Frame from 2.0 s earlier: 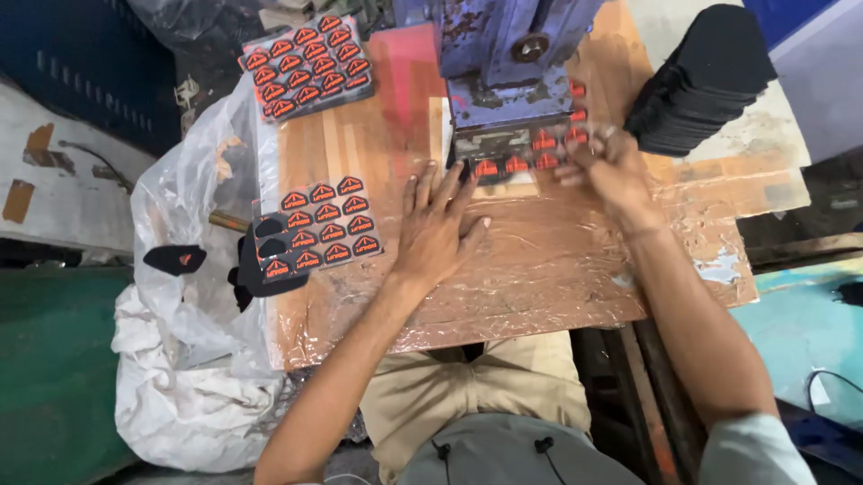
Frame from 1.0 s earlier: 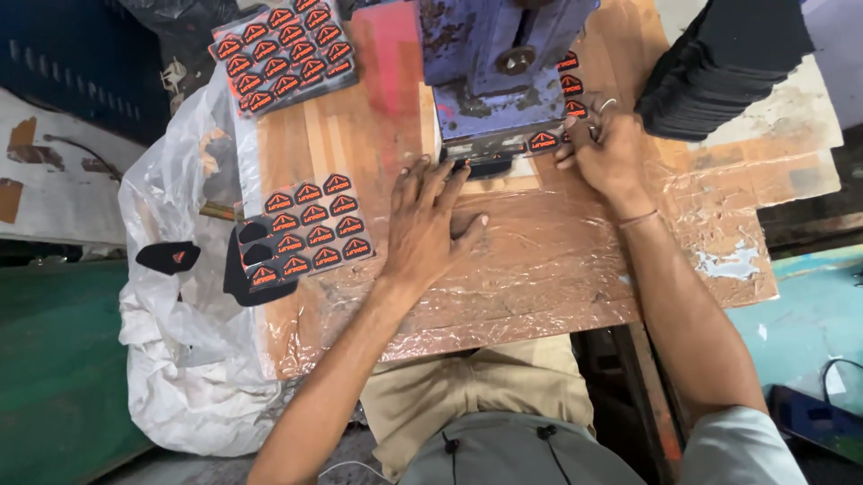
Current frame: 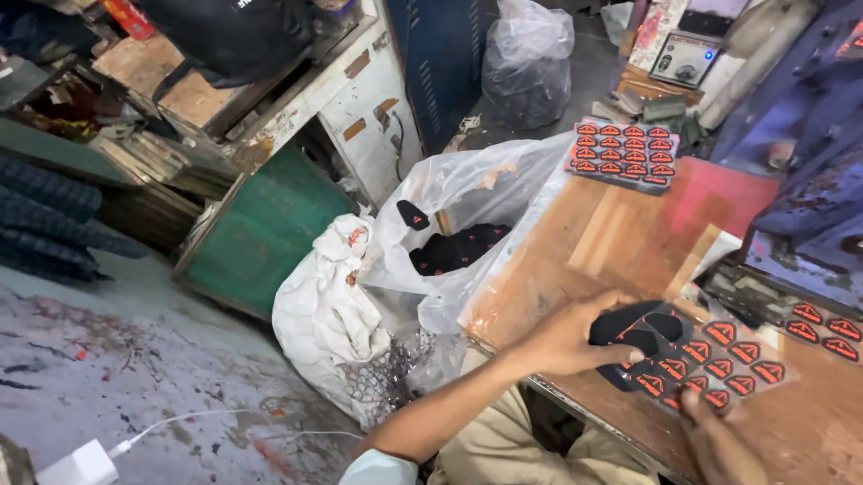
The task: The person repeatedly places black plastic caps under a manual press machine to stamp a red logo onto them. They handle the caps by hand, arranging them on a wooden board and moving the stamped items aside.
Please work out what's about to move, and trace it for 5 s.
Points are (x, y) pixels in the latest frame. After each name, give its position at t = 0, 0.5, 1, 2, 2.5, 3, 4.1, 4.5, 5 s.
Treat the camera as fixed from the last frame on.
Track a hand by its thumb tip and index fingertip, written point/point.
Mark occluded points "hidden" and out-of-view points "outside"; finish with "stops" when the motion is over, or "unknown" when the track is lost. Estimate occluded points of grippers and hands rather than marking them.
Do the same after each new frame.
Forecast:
clear sheet of red logos: (704, 361) (737, 388) (787, 430) outside outside outside (821, 442) (729, 346) (734, 349)
clear sheet of red logos: (823, 330) (823, 330) (823, 330) (801, 329) (567, 266) (554, 264) stops
black fabric piece: (631, 342) (620, 285) hidden hidden hidden hidden hidden hidden hidden
black fabric piece: (728, 299) (728, 299) (728, 299) (736, 302) (523, 256) (514, 257) stops
black fabric piece: hidden hidden hidden outside (718, 358) (722, 311) stops
left hand: (635, 360)/(639, 312) (618, 312)/(617, 256) (500, 235)/(481, 195) (712, 314)/(730, 257) (526, 281)/(527, 223) (677, 347)/(694, 301) (674, 347)/(696, 306) (671, 335)/(686, 293) (671, 337)/(701, 299)
right hand: (697, 401)/(727, 358) (830, 396)/(846, 376) unknown

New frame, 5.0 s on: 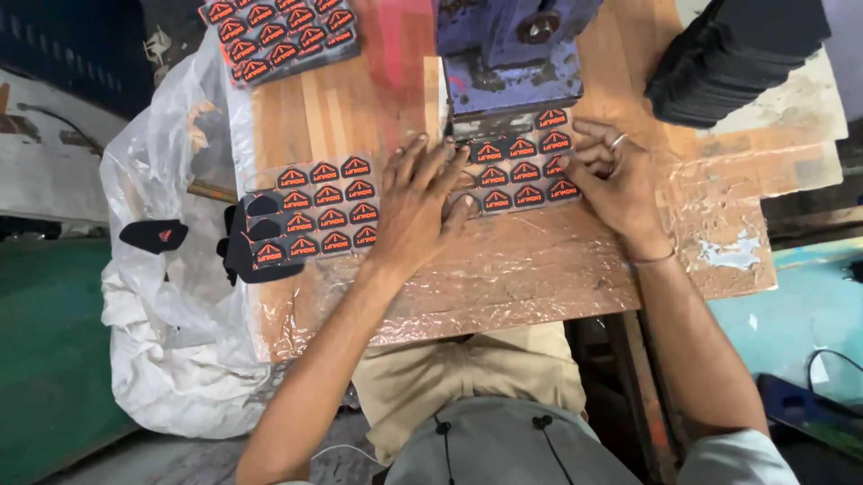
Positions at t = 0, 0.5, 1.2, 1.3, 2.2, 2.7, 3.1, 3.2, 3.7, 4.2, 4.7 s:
clear sheet of red logos: (519, 164) (518, 168) (520, 165) (520, 165) (520, 165) (520, 165) (508, 172) (490, 181) (377, 248) (318, 247) (318, 247)
clear sheet of red logos: (313, 212) (313, 212) (381, 302) (467, 268) (653, 216) (636, 206) (667, 229) stops
black fabric piece: (259, 245) (259, 245) (349, 333) (414, 299) (437, 215) hidden hidden hidden hidden hidden hidden
black fabric piece: (483, 148) (489, 155) (477, 149) (477, 149) (477, 149) (477, 149) (458, 147) (431, 138) (329, 198) (287, 197) (287, 197)
black fabric piece: hidden hidden hidden hidden hidden hidden hidden (728, 31) (596, 97) (489, 149) (482, 137)
left hand: (464, 200)/(462, 147) (464, 204)/(465, 151) (365, 350)/(334, 321) (430, 313)/(404, 270) (490, 259)/(487, 233) (431, 174)/(386, 112) (477, 152)/(435, 77) (448, 167)/(413, 97) (342, 248)/(330, 199) (432, 194)/(396, 128) (472, 196)/(457, 142)
right hand: (564, 161)/(576, 126) (566, 166)/(578, 132) (505, 326)/(531, 224) (500, 294)/(492, 228) (661, 237)/(673, 217) (686, 214)/(685, 203) (734, 157)/(801, 108) (725, 100)/(779, 34) (606, 218)/(609, 171) (499, 233)/(514, 167) (503, 201)/(508, 143)

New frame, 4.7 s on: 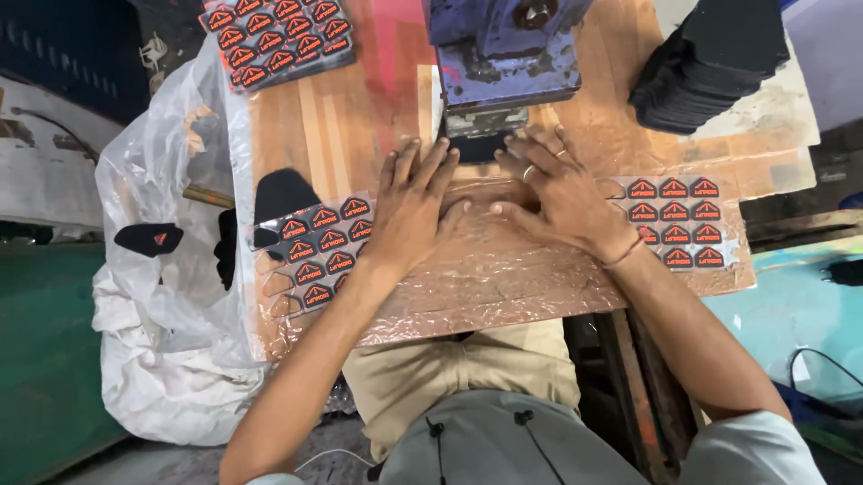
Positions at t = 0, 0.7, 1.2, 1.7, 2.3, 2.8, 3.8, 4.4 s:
clear sheet of red logos: (316, 256) (316, 256) (316, 256) (316, 256) (316, 256) (357, 302) (604, 231) (650, 234)
clear sheet of red logos: (669, 224) (724, 234) (504, 166) (504, 162) (504, 167) (504, 167) (504, 167) (497, 171)
black fabric piece: (285, 205) (285, 205) (285, 205) (285, 205) (285, 205) (295, 280) (161, 248) hidden
black fabric piece: (476, 147) (476, 151) (474, 149) (470, 145) (465, 149) (465, 149) (465, 149) (448, 147)
left hand: (467, 204)/(452, 152) (466, 206)/(452, 157) (449, 195)/(437, 144) (444, 192)/(456, 147) (428, 197)/(434, 149) (322, 292)/(307, 265) (192, 254)/(142, 240) (463, 146)/(423, 85)
right hand: (497, 209)/(501, 152) (759, 247)/(780, 237) (546, 164)/(545, 125) (544, 159)/(551, 121) (556, 176)/(566, 136) (539, 287)/(554, 235) (645, 194)/(656, 175) (705, 189)/(731, 163)

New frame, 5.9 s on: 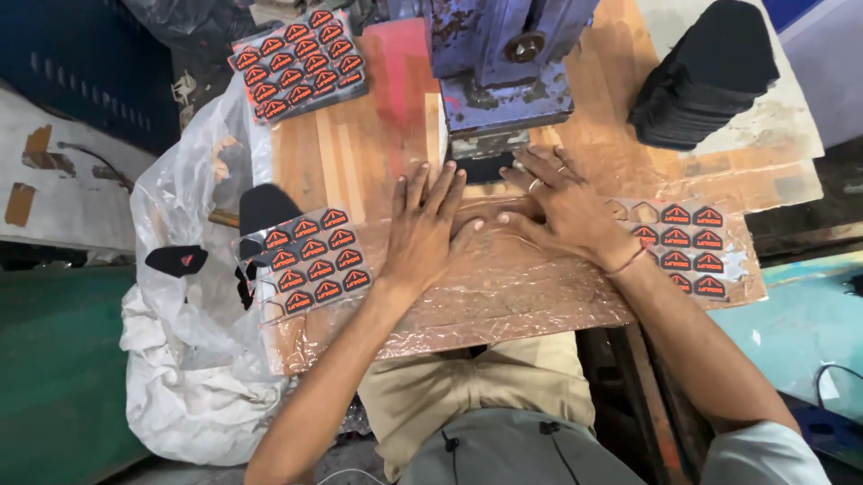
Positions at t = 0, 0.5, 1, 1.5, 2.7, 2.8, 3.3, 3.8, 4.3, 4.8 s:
clear sheet of red logos: (677, 248) (677, 248) (679, 264) (505, 216) (514, 172) stops
clear sheet of red logos: (305, 261) (305, 261) (305, 261) (305, 261) (305, 261) (305, 261) (302, 292) (487, 285) (600, 266) (602, 240)
black fabric piece: (267, 216) (267, 216) (267, 216) (267, 216) (267, 216) (267, 216) (251, 247) (443, 240) (367, 258) hidden
left hand: (480, 223)/(459, 170) (476, 226)/(458, 176) (475, 229)/(460, 177) (469, 243)/(462, 179) (477, 221)/(459, 167) (476, 222)/(459, 169) (269, 261)/(232, 248) (456, 239)/(447, 227) (368, 255)/(340, 217) (334, 223)/(308, 190)
right hand: (505, 220)/(506, 169) (754, 271)/(765, 269) (724, 251)/(731, 250) (539, 202)/(534, 183) (558, 143)/(556, 140) (557, 146)/(555, 138) (603, 252)/(602, 226) (500, 255)/(506, 251) (641, 231)/(638, 224) (660, 213)/(671, 192)

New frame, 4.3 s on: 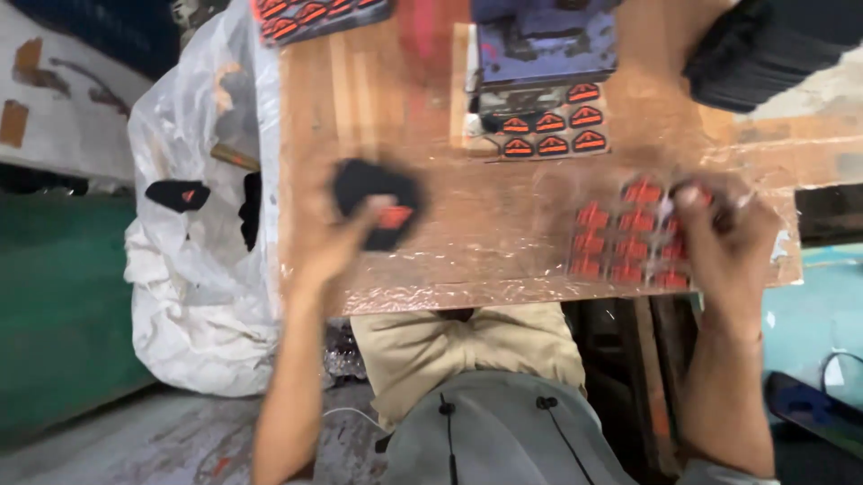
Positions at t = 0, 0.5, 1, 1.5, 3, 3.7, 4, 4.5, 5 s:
clear sheet of red logos: (546, 128) (546, 128) (557, 125) (346, 201) (309, 184) stops
clear sheet of red logos: (623, 232) (626, 206) (707, 217) (707, 217) (733, 217) (536, 123) (541, 123) (543, 120) (530, 123)
black fabric piece: (499, 119) (499, 119) (500, 104) (302, 162) (280, 142) stops
left hand: (376, 201)/(350, 157) (343, 163)/(316, 124) (517, 115)/(506, 53) (318, 199)/(286, 150) (488, 173)/(484, 122) (495, 173)/(471, 103) (493, 176)/(481, 119) (494, 176)/(484, 123) (392, 153)/(357, 117)
right hand: (675, 196)/(672, 189) (696, 180)/(711, 158) (828, 93)/outside (765, 131)/(781, 115) (799, 242)/(801, 248) (588, 119)/(594, 86) (589, 118)/(590, 88) (592, 115)/(596, 84) (607, 164)/(612, 134)

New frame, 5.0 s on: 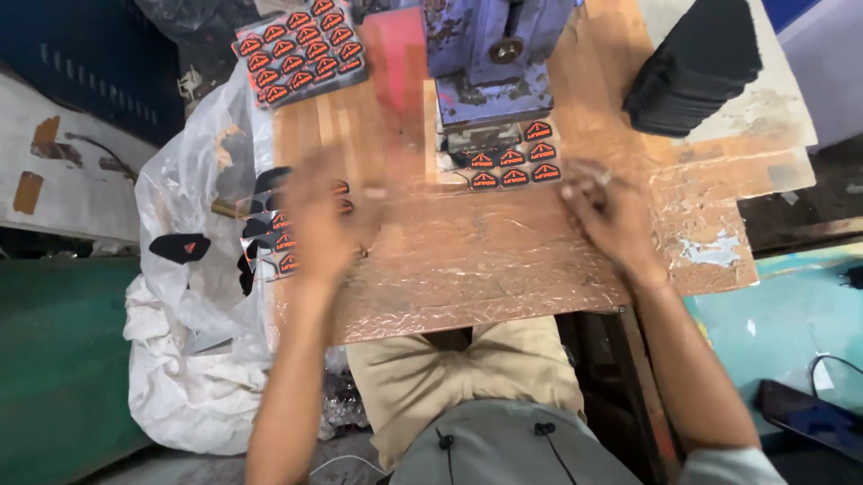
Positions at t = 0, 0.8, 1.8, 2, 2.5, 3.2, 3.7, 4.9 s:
clear sheet of red logos: (286, 232) (466, 256) (493, 405) (555, 230) (610, 227) (658, 208) (663, 221) (663, 221)
clear sheet of red logos: (506, 156) (506, 156) (506, 156) (506, 156) (506, 156) (506, 156) (495, 160) (309, 223)
black fabric piece: (270, 191) (434, 264) (439, 260) (385, 263) hidden hidden hidden hidden
black fabric piece: (472, 156) (472, 156) (472, 156) (472, 156) (472, 156) (472, 156) (453, 147) (273, 197)
black fabric piece: hidden hidden hidden hidden hidden hidden (693, 45) (471, 152)
left hand: (373, 197)/(339, 168) (443, 217)/(439, 204) (448, 241)/(446, 223) (436, 278)/(444, 255) (454, 333)/(470, 271) (442, 207)/(435, 153) (471, 155)/(442, 90) (466, 206)/(451, 159)
right hand: (566, 191)/(568, 164) (485, 222)/(479, 212) (545, 367)/(534, 369) (596, 224)/(600, 226) (654, 211)/(655, 198) (704, 183)/(733, 153) (706, 90)/(714, 67) (494, 205)/(497, 159)

